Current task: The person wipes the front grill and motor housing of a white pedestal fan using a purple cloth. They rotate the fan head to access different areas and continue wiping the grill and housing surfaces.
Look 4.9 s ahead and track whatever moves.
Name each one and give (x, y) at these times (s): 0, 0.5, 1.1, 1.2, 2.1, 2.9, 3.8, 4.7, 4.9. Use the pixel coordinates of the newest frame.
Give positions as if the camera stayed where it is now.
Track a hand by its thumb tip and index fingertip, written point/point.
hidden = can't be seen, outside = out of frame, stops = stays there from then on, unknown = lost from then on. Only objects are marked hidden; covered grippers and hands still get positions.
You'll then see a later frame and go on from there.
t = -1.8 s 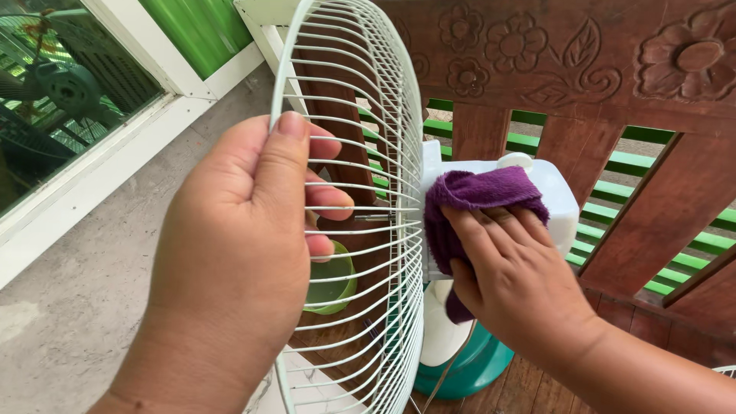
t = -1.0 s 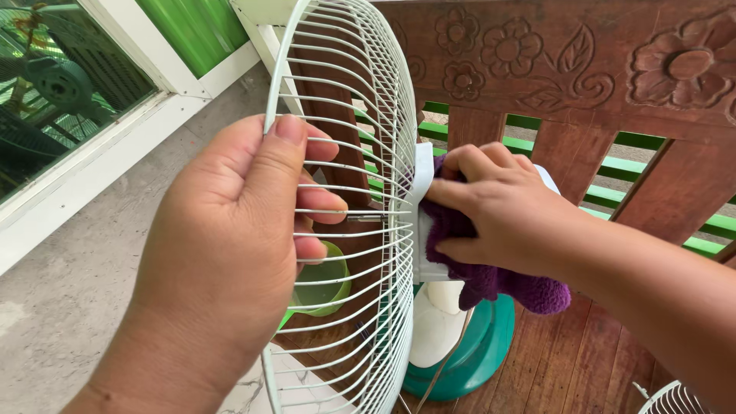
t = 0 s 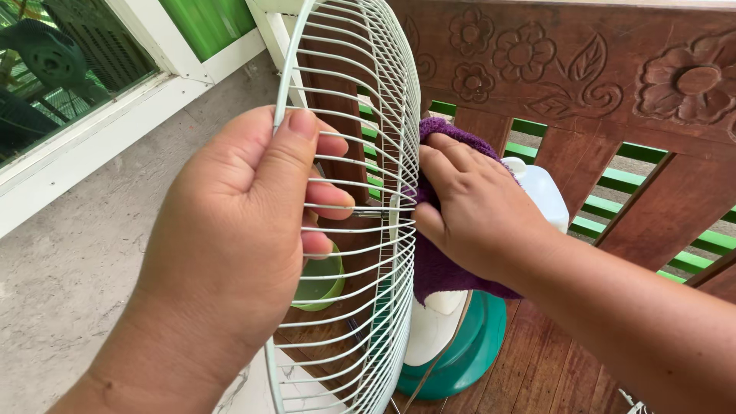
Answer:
white pedestal fan with teal base: (405, 215) (406, 216) (415, 235) (411, 239) (514, 250) (508, 245) (494, 230) (483, 256) (480, 251)
purple cloth: (443, 224) (454, 190) (574, 235) (599, 204) (565, 201) (550, 172) (535, 251) (542, 214) (532, 211)
left hand: (302, 124)/(341, 158) (310, 124)/(347, 153) (330, 137)/(368, 176) (329, 138)/(372, 175) (402, 166)/(424, 192) (392, 161)/(413, 189) (378, 176)/(405, 197) (382, 171)/(407, 192) (385, 166)/(410, 190)
right hand: (424, 206)/(421, 147) (429, 203)/(441, 149) (623, 200)/(604, 184) (637, 182)/(608, 162) (549, 162)/(530, 160) (538, 244)/(516, 194) (488, 215)/(459, 173) (510, 295)/(473, 231) (519, 314)/(477, 260)

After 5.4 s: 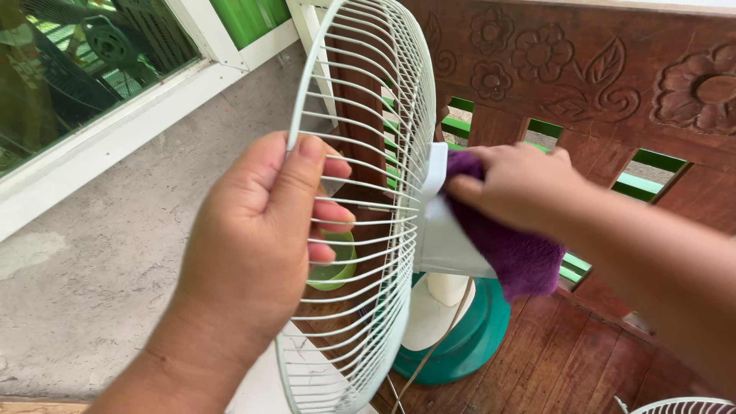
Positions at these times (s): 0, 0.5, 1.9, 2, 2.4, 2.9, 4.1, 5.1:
purple cloth: (506, 236) (537, 222) (523, 263) (526, 263) (527, 245) (536, 247) (487, 228) (499, 229)
left hand: (317, 148)/(348, 171) (313, 137)/(350, 159) (316, 125)/(347, 153) (315, 130)/(348, 160) (321, 128)/(352, 151) (330, 131)/(360, 152) (328, 138)/(359, 163) (320, 131)/(352, 158)
right hand: (447, 187)/(462, 156) (547, 160)/(532, 172) (506, 269)/(495, 205) (505, 244)/(486, 184) (540, 261)/(535, 185) (542, 266)/(510, 205) (475, 271)/(493, 179) (495, 278)/(495, 202)

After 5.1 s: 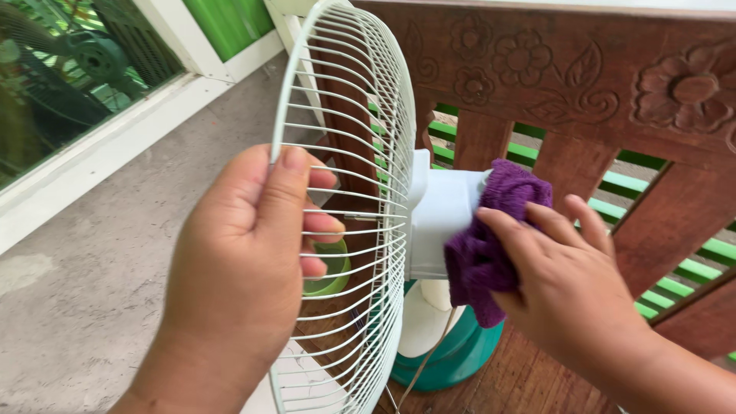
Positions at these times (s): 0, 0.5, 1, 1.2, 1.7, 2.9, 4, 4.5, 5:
white pedestal fan with teal base: (405, 220) (409, 218) (402, 217) (399, 218) (397, 216) (361, 214) (353, 213) (371, 204) (385, 199)
purple cloth: (492, 236) (537, 238) (549, 214) (548, 249) (500, 260) (443, 251) (462, 201) (447, 219) (432, 238)
left hand: (296, 154)/(333, 176) (300, 153)/(335, 177) (284, 148)/(323, 165) (284, 146)/(325, 165) (287, 138)/(327, 165) (289, 135)/(331, 166) (285, 124)/(325, 155) (295, 120)/(333, 155) (302, 117)/(335, 150)
right hand: (492, 285)/(486, 209) (533, 202)/(528, 164) (523, 155)/(493, 174) (516, 180)/(488, 193) (513, 215)/(493, 195) (436, 271)/(436, 254) (417, 239)/(428, 184) (410, 278)/(405, 220) (409, 287)/(402, 244)

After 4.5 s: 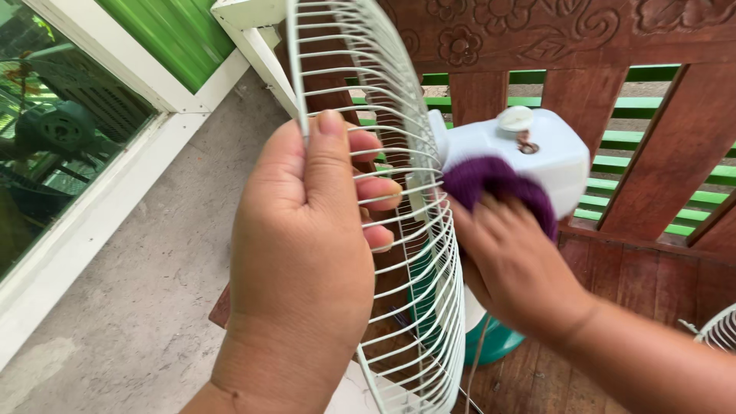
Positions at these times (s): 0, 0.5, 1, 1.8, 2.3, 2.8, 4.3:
white pedestal fan with teal base: (435, 190) (445, 181) (433, 185) (432, 185) (420, 183) (443, 187) (453, 179)
purple cloth: (495, 190) (485, 214) (492, 232) (468, 221) (476, 202) (500, 134) (500, 200)
left hand: (331, 116)/(376, 147) (334, 112)/(374, 141) (325, 114)/(369, 145) (328, 126)/(369, 152) (321, 130)/(364, 153) (327, 132)/(368, 149) (334, 141)/(375, 164)
right hand: (469, 262)/(451, 203) (472, 272)/(456, 228) (474, 292)/(450, 260) (456, 172)/(454, 140) (446, 133)/(447, 104) (519, 20)/outside (445, 169)/(445, 152)

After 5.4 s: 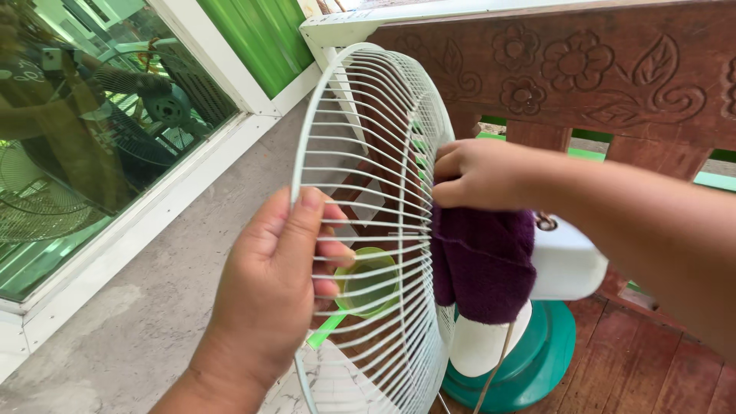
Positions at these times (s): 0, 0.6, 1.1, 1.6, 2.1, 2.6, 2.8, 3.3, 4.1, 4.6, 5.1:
white pedestal fan with teal base: (425, 238) (417, 234) (419, 232) (421, 240) (413, 242) (409, 233) (413, 232) (422, 244) (422, 244) (426, 248) (426, 240)
purple cloth: (483, 251) (477, 247) (470, 250) (474, 234) (469, 255) (460, 248) (461, 227) (563, 180) (532, 266) (533, 260) (500, 207)
left hand: (307, 192)/(337, 218) (315, 188)/(351, 209) (308, 189)/(341, 206) (313, 194)/(346, 210) (306, 188)/(340, 203) (306, 189)/(342, 208) (310, 187)/(348, 204) (306, 188)/(343, 209) (314, 190)/(351, 214) (314, 186)/(347, 203) (319, 175)/(353, 184)
right hand: (431, 197)/(427, 189) (423, 202)/(430, 188) (427, 186)/(432, 177) (436, 168)/(434, 152) (434, 203)/(431, 186) (426, 196)/(431, 188) (456, 162)/(451, 160) (533, 120)/(530, 121) (453, 255)/(445, 197) (447, 253)/(451, 187) (478, 269)/(461, 220)

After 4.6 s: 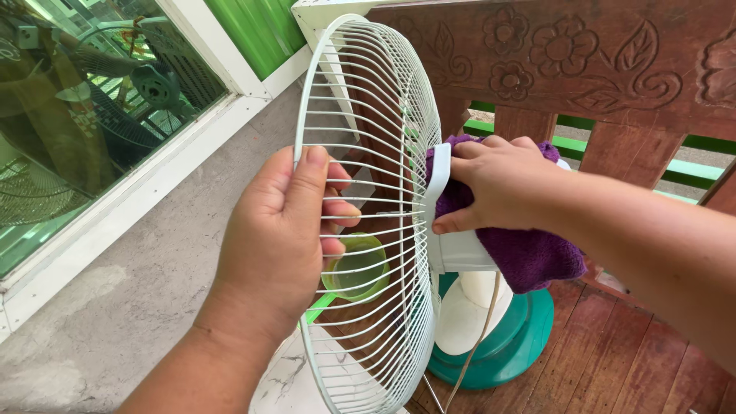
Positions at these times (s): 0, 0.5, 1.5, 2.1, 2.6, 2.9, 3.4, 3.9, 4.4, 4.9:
white pedestal fan with teal base: (428, 215) (429, 207) (440, 206) (440, 204) (434, 205) (425, 202) (427, 204) (438, 198) (460, 190) (445, 189)
purple cloth: (520, 239) (492, 185) (502, 201) (529, 225) (513, 283) (476, 280) (489, 292) (525, 293) (492, 263) (460, 304)
left hand: (320, 150)/(350, 172) (326, 138)/(357, 152) (323, 131)/(355, 155) (324, 127)/(357, 157) (318, 121)/(354, 150) (318, 116)/(356, 149) (334, 115)/(372, 147) (347, 80)/(392, 114) (391, 63)/(426, 95) (343, 85)/(385, 119)
right hand: (438, 233)/(441, 171) (469, 246)/(455, 198) (506, 282)/(485, 233) (561, 184)/(553, 167) (546, 239)/(532, 238) (485, 257)/(481, 244) (487, 257)/(488, 255) (553, 267)/(550, 262) (459, 250)/(438, 252) (453, 250)/(432, 270)

